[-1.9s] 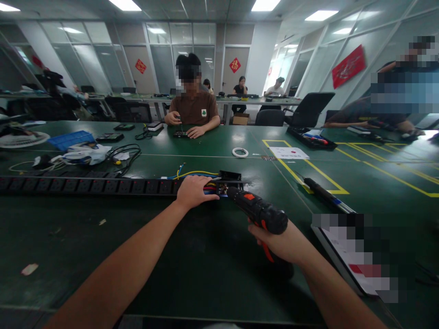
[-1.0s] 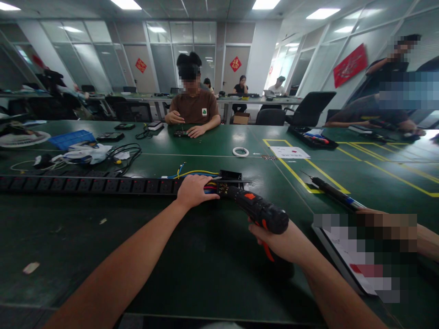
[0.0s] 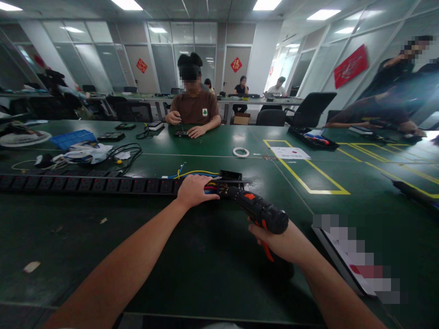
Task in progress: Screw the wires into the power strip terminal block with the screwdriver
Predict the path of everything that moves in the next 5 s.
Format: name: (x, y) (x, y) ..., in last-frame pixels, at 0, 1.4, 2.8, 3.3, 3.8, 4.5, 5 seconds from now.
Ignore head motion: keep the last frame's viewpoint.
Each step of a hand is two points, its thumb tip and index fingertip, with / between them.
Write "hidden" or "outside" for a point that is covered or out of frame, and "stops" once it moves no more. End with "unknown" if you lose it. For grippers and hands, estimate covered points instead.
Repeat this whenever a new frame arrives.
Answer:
black and orange cordless screwdriver: (265, 219) (260, 213) (266, 209) stops
left hand: (220, 197)/(212, 180) (213, 195)/(210, 178) (216, 193)/(214, 177) (219, 193)/(214, 176) (219, 193)/(215, 176) (221, 194)/(216, 171) (223, 194)/(217, 176)
right hand: (251, 229)/(251, 225) (246, 225)/(245, 220) (249, 220)/(249, 216) (249, 219)/(249, 214) (248, 220)/(250, 217) stops

